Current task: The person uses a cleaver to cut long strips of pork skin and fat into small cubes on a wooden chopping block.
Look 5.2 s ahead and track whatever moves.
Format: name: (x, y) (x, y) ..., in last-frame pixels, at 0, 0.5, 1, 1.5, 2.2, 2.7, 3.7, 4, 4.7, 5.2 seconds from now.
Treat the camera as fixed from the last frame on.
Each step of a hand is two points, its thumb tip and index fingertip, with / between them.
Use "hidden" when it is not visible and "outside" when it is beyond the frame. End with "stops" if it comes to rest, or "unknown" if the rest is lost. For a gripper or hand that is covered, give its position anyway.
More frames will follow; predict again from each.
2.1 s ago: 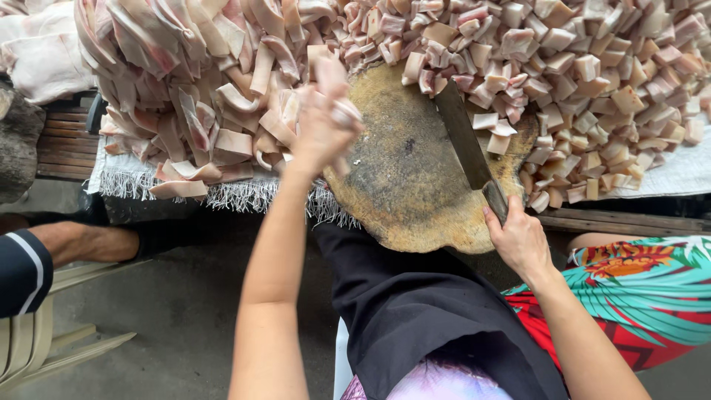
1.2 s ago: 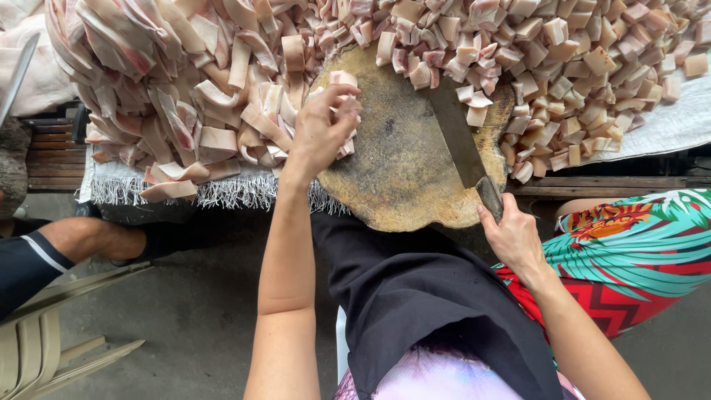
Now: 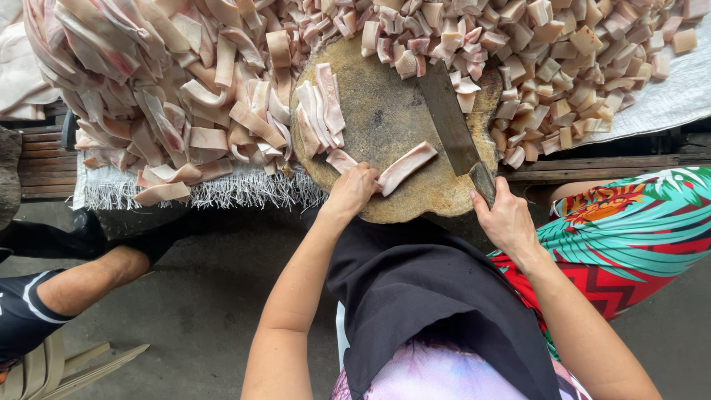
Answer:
cleaver: (453, 128) (455, 126) (424, 154) (413, 165) (424, 163) (400, 136) (408, 142) (439, 125) (460, 135) (413, 125)
flat pork skin strip: (407, 167) (415, 140) (415, 140) (415, 140) (415, 140) (415, 140) (415, 140) (415, 140) (401, 131) (388, 135)
pink pork skin strip: (347, 164) (387, 161) (399, 160) (385, 182) (404, 167) (396, 163) (367, 164) (355, 154) (341, 154) (341, 154)
left hand: (379, 185)/(375, 179) (413, 171)/(405, 153) (387, 152)/(374, 143) (384, 167)/(375, 152) (405, 175)/(393, 155) (398, 171)/(389, 156) (362, 166)/(356, 147) (354, 141)/(344, 119) (374, 144)/(368, 137) (367, 148)/(364, 143)
right hand: (472, 192)/(489, 190) (475, 191)/(488, 188) (446, 214)/(460, 206) (454, 215)/(466, 202) (452, 220)/(467, 209) (428, 191)/(444, 183) (436, 202)/(449, 193) (466, 200)/(478, 190) (482, 202)/(494, 192) (442, 181)/(458, 171)

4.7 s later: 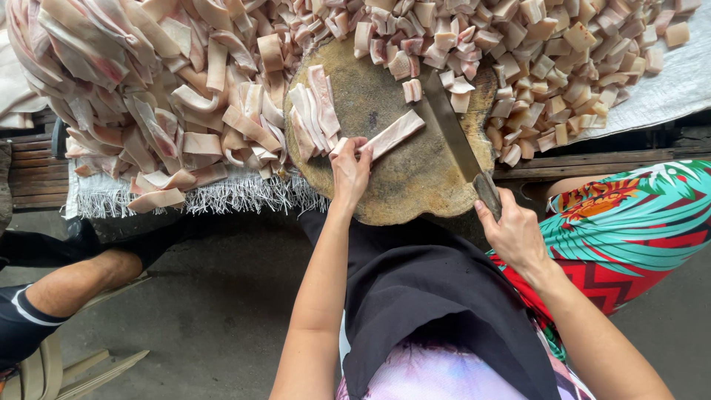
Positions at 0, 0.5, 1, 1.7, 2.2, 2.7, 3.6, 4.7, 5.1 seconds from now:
cleaver: (453, 136) (406, 127) (414, 86) (401, 120) (419, 130) (449, 140) (416, 151) (411, 132) (414, 156)
pink pork skin strip: (339, 152) (339, 152) (339, 152) (339, 152) (339, 152) (371, 146) (389, 152) (378, 152) (365, 155)
left hand: (367, 146)/(362, 139) (361, 150)/(358, 145) (371, 148)/(369, 144) (380, 144)/(379, 140) (331, 153)/(322, 150) (366, 148)/(369, 137) (360, 157)/(357, 153) (355, 157)/(353, 155) (351, 157)/(349, 155)
right hand: (477, 202)/(489, 192) (436, 182)/(452, 172) (444, 181)/(458, 169) (434, 191)/(450, 179) (451, 205)/(462, 192) (474, 203)/(489, 197) (447, 204)/(465, 194) (449, 219)/(462, 201) (452, 211)/(467, 201)

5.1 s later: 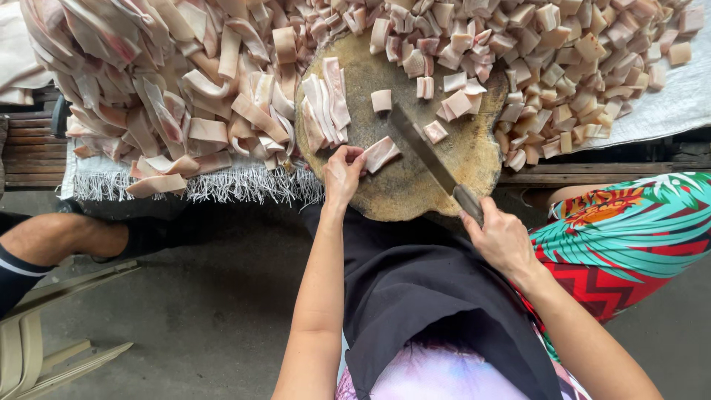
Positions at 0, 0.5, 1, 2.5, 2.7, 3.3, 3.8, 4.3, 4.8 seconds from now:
cleaver: (429, 158) (442, 129) (435, 170) (484, 83) (446, 119) (453, 128) (449, 113) (424, 113) (414, 99)
pink pork skin strip: (380, 153) (398, 145) (380, 148) hidden hidden hidden hidden hidden hidden
long pork skin strip: hidden hidden hidden (332, 101) (338, 99) (395, 107) (407, 143) stops
left hand: (363, 156)/(362, 153) (380, 147)/(380, 143) (370, 147)/(368, 143) (356, 85)/(352, 63) (331, 72)/(313, 55) (367, 101)/(364, 84) (377, 152)/(370, 145) (376, 155)/(371, 151) (379, 153)/(375, 151)
right hand: (463, 214)/(479, 205) (470, 213)/(483, 200) (467, 225)/(482, 219) (488, 172)/(496, 171) (476, 193)/(487, 188) (479, 183)/(494, 169) (475, 178)/(489, 174) (450, 175)/(468, 175) (440, 177)/(457, 172)

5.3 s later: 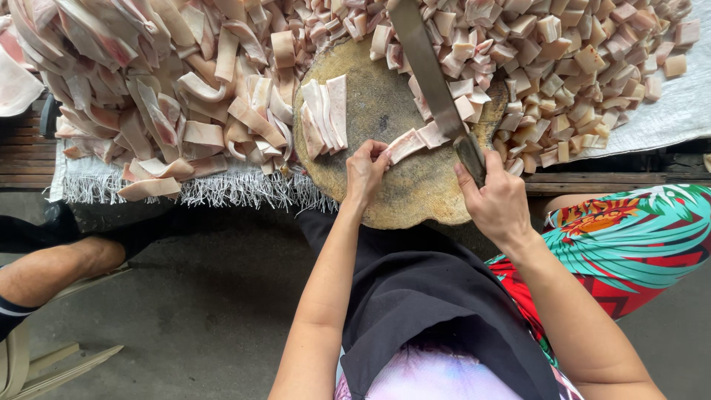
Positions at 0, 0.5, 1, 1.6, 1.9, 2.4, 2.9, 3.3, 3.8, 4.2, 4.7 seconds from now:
cleaver: (433, 83) (419, 121) (396, 144) (509, 86) (516, 95) (511, 60) (473, 110) (455, 126) (446, 129) (448, 124) (429, 70)
pale pork skin strip: (338, 111) (338, 111) (338, 111) (338, 111) (338, 111) (338, 111) (338, 111) (338, 111) (363, 109) (392, 136) (398, 147)
left hand: (386, 152)/(386, 149) (385, 152)/(383, 147) (386, 148)/(382, 143) (450, 141)/(420, 103) (469, 94)/(474, 55) outside outside (347, 54)/(345, 34) (374, 107)/(363, 101) (372, 129)/(364, 124) (368, 154)/(364, 150)
right hand: (458, 168)/(474, 164) (447, 178)/(464, 178) (425, 193)/(441, 186) (505, 162)/(517, 161) (512, 166)/(521, 172) (504, 133)/(513, 134) (486, 176)/(497, 174) (472, 190)/(488, 178) (465, 188)/(483, 178) (467, 188)/(483, 175) (454, 178)/(468, 163)

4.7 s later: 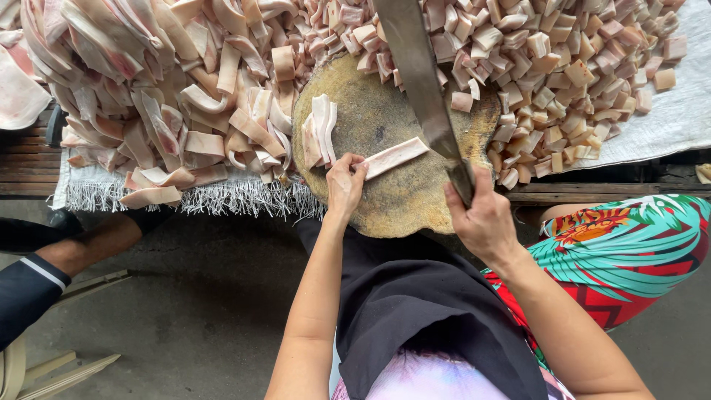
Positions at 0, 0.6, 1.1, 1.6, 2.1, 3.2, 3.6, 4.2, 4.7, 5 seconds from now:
cleaver: (424, 83) (442, 78) (418, 130) (406, 134) (419, 90) (434, 153) (452, 138) (454, 136) (409, 139) (430, 103)
pale pork skin strip: hidden hidden hidden hidden (324, 124) (326, 115) (312, 118) (400, 155) (396, 158) (393, 154)
left hand: (365, 163)/(361, 159) (377, 157)/(374, 154) (377, 155)/(375, 150) (383, 150)/(383, 147) (386, 149)/(386, 144) (347, 135)/(318, 129) (330, 122)/(313, 128) (379, 159)/(372, 150) (372, 162)/(367, 157) (376, 160)/(372, 157)
right hand: (447, 189)/(461, 174) (455, 175)/(470, 168) (443, 187)/(457, 182) (431, 191)/(448, 186) (444, 184)/(458, 178) (461, 209)/(476, 203) (470, 200)/(488, 199) (470, 197)/(485, 195) (435, 191)/(452, 186) (453, 177)/(468, 176)

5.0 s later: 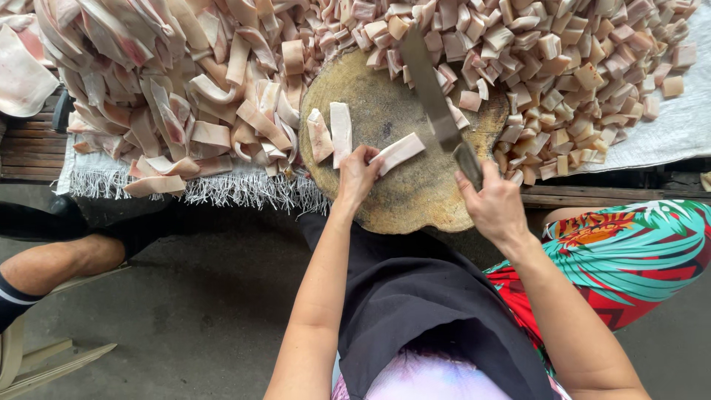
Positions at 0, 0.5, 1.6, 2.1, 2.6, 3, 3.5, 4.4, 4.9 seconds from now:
cleaver: (437, 102) (421, 124) (412, 79) (427, 105) (412, 146) (449, 128) (447, 128) (429, 125) (404, 137)
pale pork skin strip: (398, 153) (397, 150) (405, 147) (413, 139) hidden hidden hidden hidden hidden
pale pork skin strip: (341, 133) (341, 133) (341, 133) (341, 133) (341, 125) (408, 143) (402, 147) (387, 152) (392, 151)
left hand: (381, 158)/(376, 155) (384, 151)/(382, 146) (391, 150)/(389, 143) (384, 145)/(382, 139) (341, 146)/(336, 134) (386, 155)/(391, 147) (376, 149)/(371, 144) (365, 156)/(361, 151) (367, 158)/(364, 154)
right hand: (458, 176)/(472, 176) (446, 184)/(462, 186) (443, 179)/(458, 176) (448, 180)/(461, 179) (446, 197)/(461, 194) (467, 191)/(484, 188) (463, 195)/(478, 192) (454, 183)/(465, 185) (430, 187)/(448, 182)

